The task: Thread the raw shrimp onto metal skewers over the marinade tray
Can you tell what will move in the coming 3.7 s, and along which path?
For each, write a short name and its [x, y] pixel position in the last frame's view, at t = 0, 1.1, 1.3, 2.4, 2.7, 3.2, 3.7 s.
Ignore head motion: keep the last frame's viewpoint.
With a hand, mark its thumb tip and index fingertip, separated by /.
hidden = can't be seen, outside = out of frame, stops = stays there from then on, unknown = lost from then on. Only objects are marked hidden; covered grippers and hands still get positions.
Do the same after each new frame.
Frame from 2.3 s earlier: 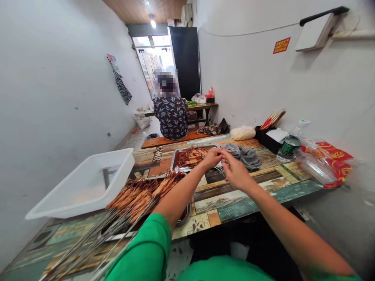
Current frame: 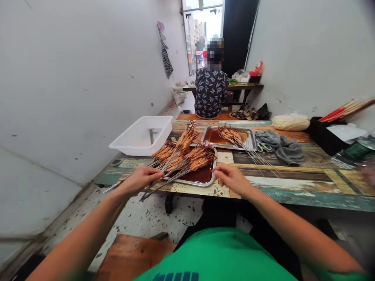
right hand: [214, 171]/[212, 173] [254, 160]/[257, 163] [252, 159]/[256, 163] [249, 158]/[250, 162] stops

